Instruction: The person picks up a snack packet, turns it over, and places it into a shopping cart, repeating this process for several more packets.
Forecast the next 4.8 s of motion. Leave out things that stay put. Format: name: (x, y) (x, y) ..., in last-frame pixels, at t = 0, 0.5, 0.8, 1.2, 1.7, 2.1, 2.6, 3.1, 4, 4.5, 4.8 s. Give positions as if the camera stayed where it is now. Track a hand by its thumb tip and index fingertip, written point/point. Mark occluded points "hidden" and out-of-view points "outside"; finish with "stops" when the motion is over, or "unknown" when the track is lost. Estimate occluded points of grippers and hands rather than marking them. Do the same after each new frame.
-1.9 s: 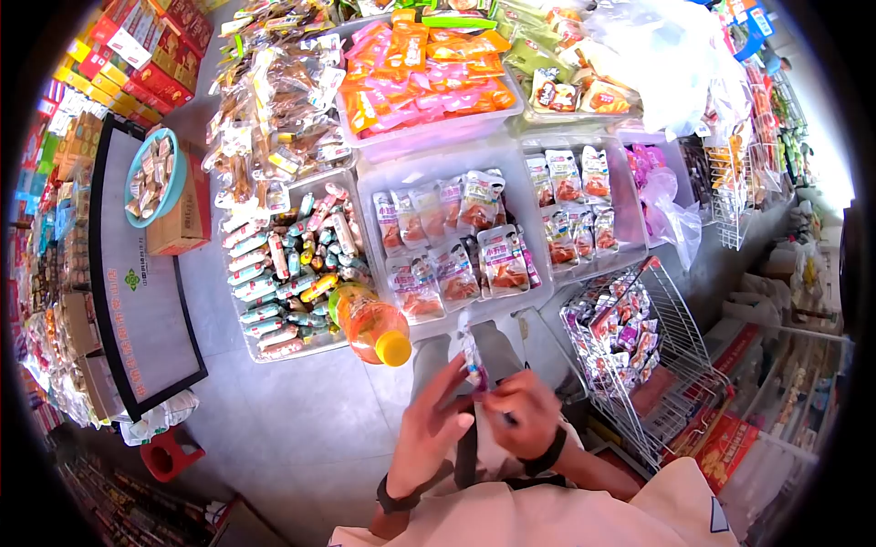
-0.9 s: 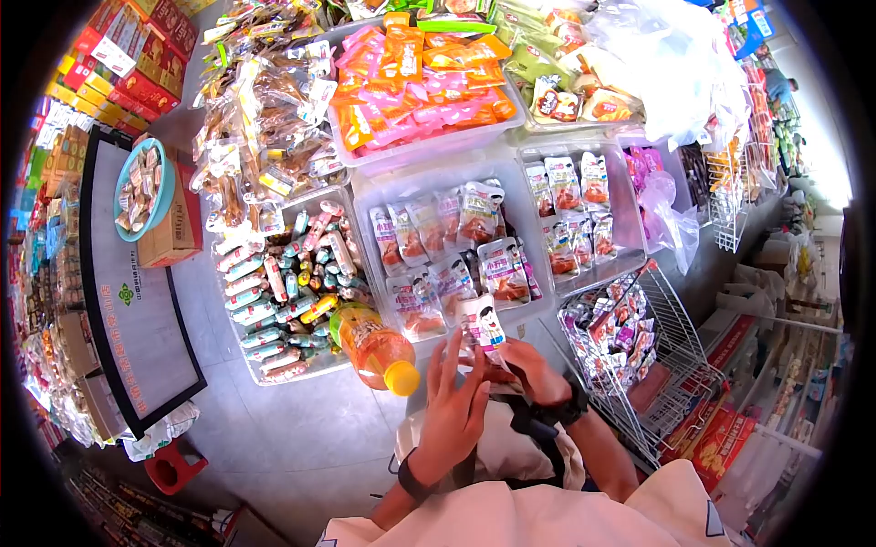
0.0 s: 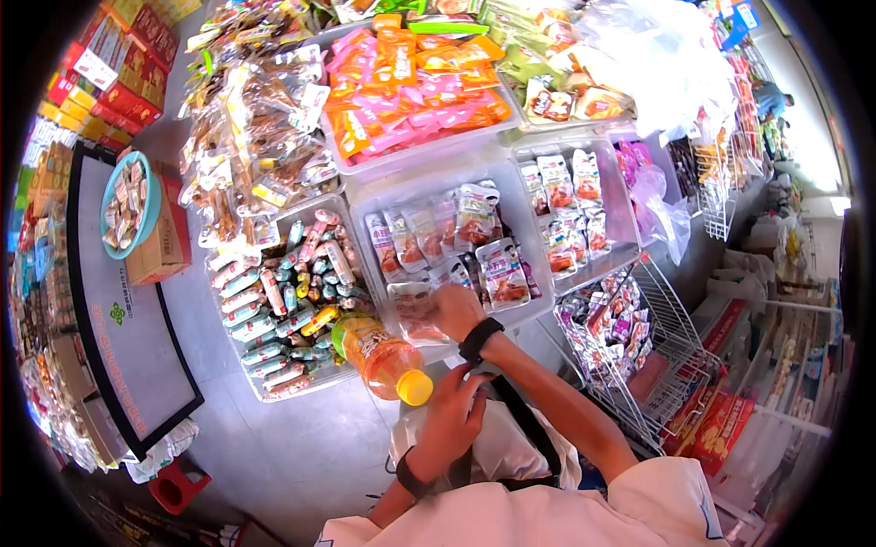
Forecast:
olive and white snack packet: hidden hidden hidden (592, 331) (621, 316) (612, 380) (525, 435) (487, 420) (519, 351) (548, 314) (478, 267)
left hand: (482, 393)/(488, 374) (480, 381)/(488, 368) (520, 376)/(527, 368) (523, 385)/(521, 385) (589, 389)/(584, 384) (634, 406)/(623, 394) (530, 456)/(532, 448) (478, 451)/(457, 425) (531, 375)/(526, 358) (585, 355)/(591, 333) (519, 362)/(527, 342)
right hand: (424, 307)/(436, 304) (475, 326)/(471, 319) (604, 341)/(598, 336) (599, 335)/(599, 321) (636, 320)/(637, 313) (658, 381)/(653, 365) (580, 438)/(575, 428) (522, 450)/(529, 441) (574, 404)/(565, 390) (579, 312)/(575, 283) (501, 253)/(496, 234)

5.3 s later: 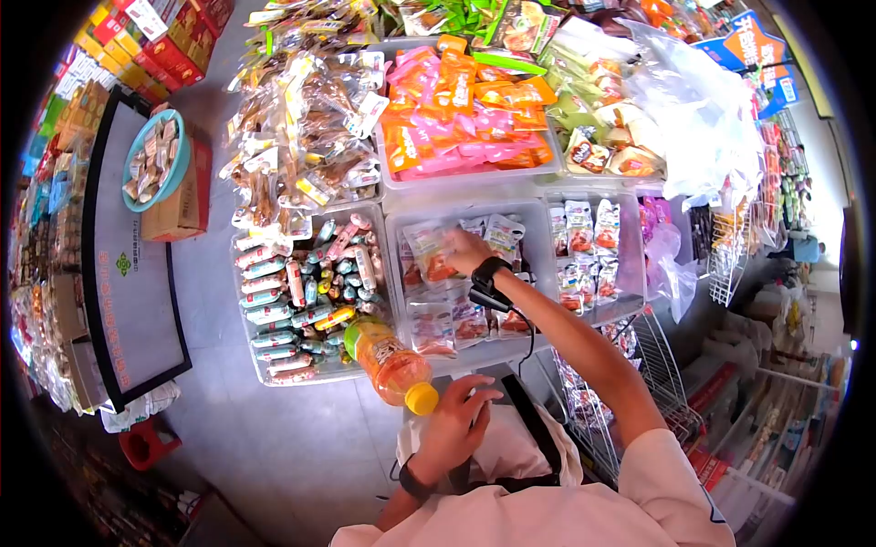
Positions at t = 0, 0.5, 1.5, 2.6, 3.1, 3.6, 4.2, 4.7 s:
olive and white snack packet: hidden hidden (592, 396) (537, 449) (513, 440) (500, 439) (577, 407) (579, 335)
left hand: (484, 406)/(495, 393) (531, 420)/(544, 413) (512, 426)/(509, 426) (541, 468)/(530, 465) (509, 467)/(495, 455) (498, 457)/(497, 441) (571, 426)/(570, 413) (567, 402)/(568, 388)
right hand: (442, 256)/(445, 240) (486, 286)/(469, 276) (596, 398)/(603, 389) (556, 467)/(560, 435) (529, 464)/(533, 444) (514, 480)/(516, 455) (588, 428)/(597, 390) (592, 332)/(584, 312)

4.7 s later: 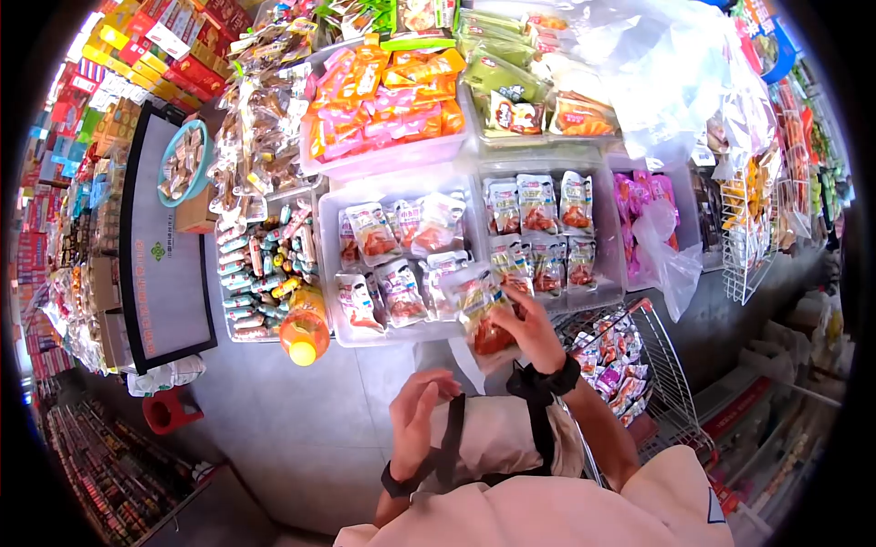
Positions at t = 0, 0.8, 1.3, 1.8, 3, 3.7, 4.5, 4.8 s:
olive and white snack packet: (482, 315) (360, 283) (383, 232) stops
purple and white snack packet: hidden hidden hidden hidden hidden hidden (576, 354) (600, 363)
left hand: (437, 385)/(447, 371) (343, 302)/(360, 295) (363, 344)/(361, 300) (367, 371)/(365, 334) (547, 430)/(548, 428) (530, 453)/(530, 448) (476, 460)/(481, 450) (441, 446)/(449, 439)
right hand: (491, 310)/(493, 289) (380, 335)/(351, 294) (388, 235)/(391, 235) (406, 249)/(416, 249) (625, 396)/(621, 392) (588, 351)/(588, 347) (579, 349)/(584, 346) (616, 358)/(617, 359)

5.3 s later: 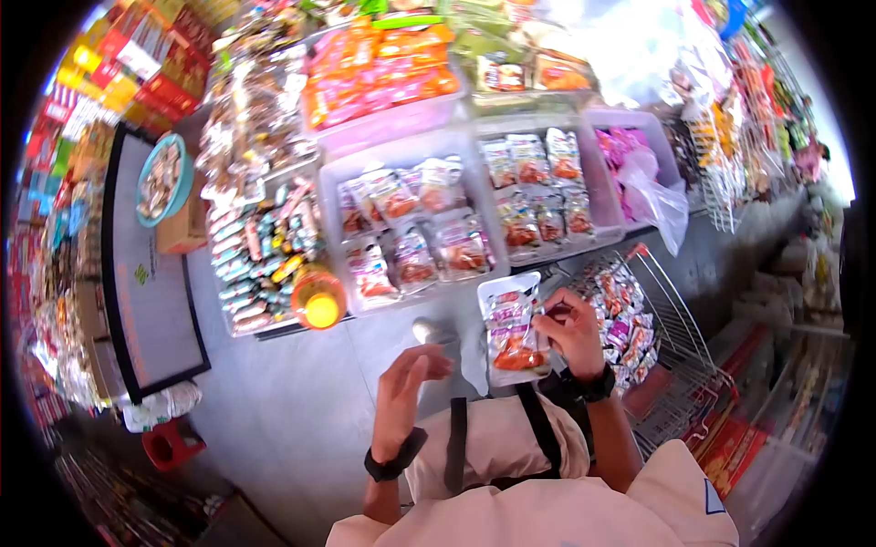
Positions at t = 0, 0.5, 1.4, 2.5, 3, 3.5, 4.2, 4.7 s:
purple and white snack packet: (513, 328) (418, 336) (466, 268) (488, 215) (457, 240) stops
purple and white snack packet: hidden hidden hidden hidden hidden hidden (599, 350) (627, 338)
left hand: (425, 356)/(440, 349) (399, 360)/(392, 352) (448, 270)/(467, 266) (396, 301)/(403, 291) (399, 317)/(408, 313) (497, 339)/(504, 338) (513, 382)/(514, 379) (531, 402)/(531, 398)
right hand: (536, 316)/(545, 314) (436, 334)/(444, 315) (504, 309)/(480, 284) (488, 219)/(501, 179) (464, 245)/(458, 225) (534, 289)/(531, 274) (608, 343)/(607, 343) (635, 333)/(632, 336)

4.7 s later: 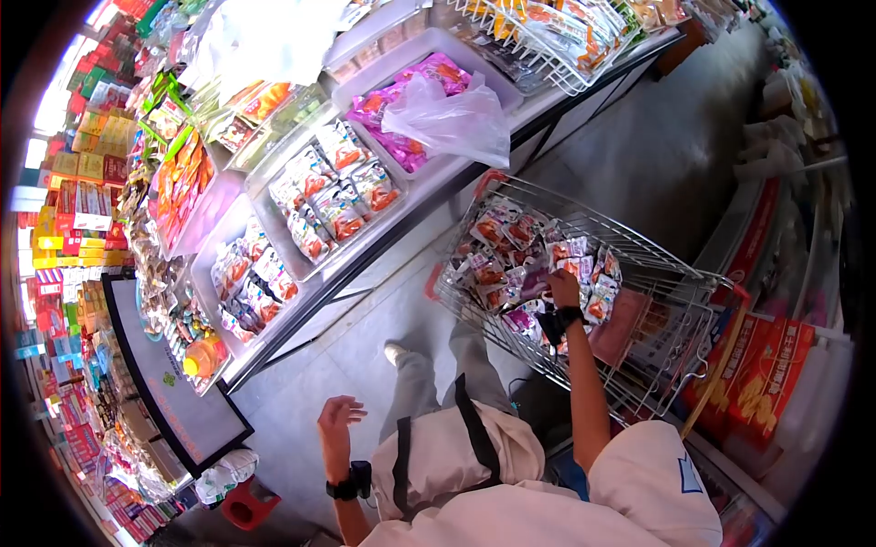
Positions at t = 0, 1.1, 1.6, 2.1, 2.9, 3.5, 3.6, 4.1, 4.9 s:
purple and white snack packet: (538, 283) (224, 429) (226, 409) (261, 281) (281, 275) (279, 279) stops
purple and white snack packet: hidden hidden hidden hidden hidden hidden hidden (529, 299) (251, 400)
left hand: (345, 402)/(353, 397) (216, 433)/(216, 422) (214, 414)/(211, 403) (223, 361)/(227, 350) (272, 290)/(275, 277) (271, 292)/(273, 273) (269, 293)/(268, 276) (278, 340)/(284, 333) (255, 395)/(256, 377)
right hand: (545, 273)/(546, 277) (228, 449)/(213, 431) (229, 416)/(234, 401) (261, 275)/(263, 268) (312, 336)/(316, 324) (464, 319)/(464, 312) (516, 306)/(510, 299) (541, 299)/(541, 299) (260, 374)/(236, 377)

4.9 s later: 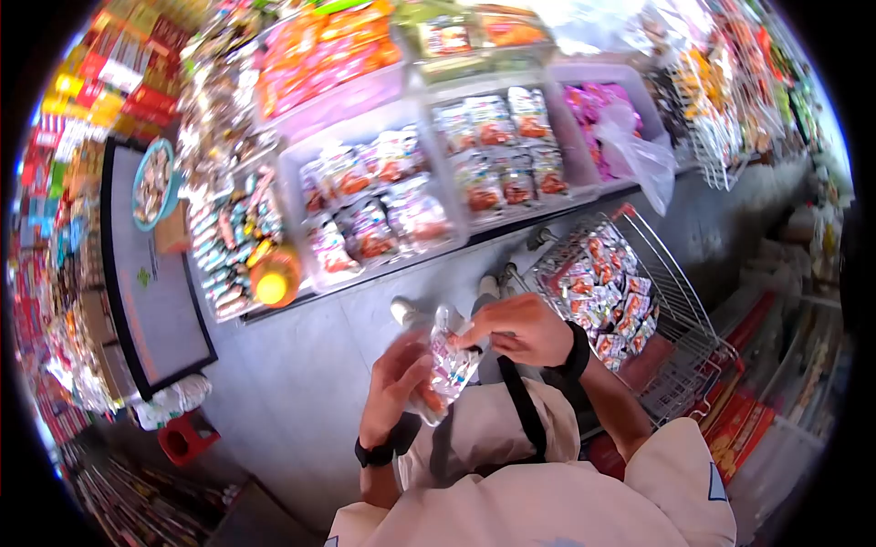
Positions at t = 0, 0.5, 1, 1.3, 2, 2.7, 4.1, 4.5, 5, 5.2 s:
purple and white snack packet: (445, 366) (308, 362) (314, 353) (322, 349) (419, 212) stops
purple and white snack packet: hidden hidden hidden hidden hidden hidden (621, 299) (423, 346) (319, 395) (316, 389)
left hand: (426, 357)/(429, 333) (297, 378)/(288, 376) (295, 370)/(292, 348) (298, 356)/(309, 354) (313, 362)/(318, 338) (387, 341)/(397, 334) (583, 307)/(584, 301) (425, 352)/(429, 342) (315, 407)/(320, 394) (304, 404)/(290, 378)
right hand: (497, 335)/(468, 335) (314, 375)/(319, 340) (330, 376)/(316, 354) (330, 384)/(299, 372) (432, 206)/(441, 203) (493, 284)/(504, 289) (658, 332)/(656, 314) (492, 390)/(495, 346) (342, 404)/(350, 396) (338, 404)/(350, 399)

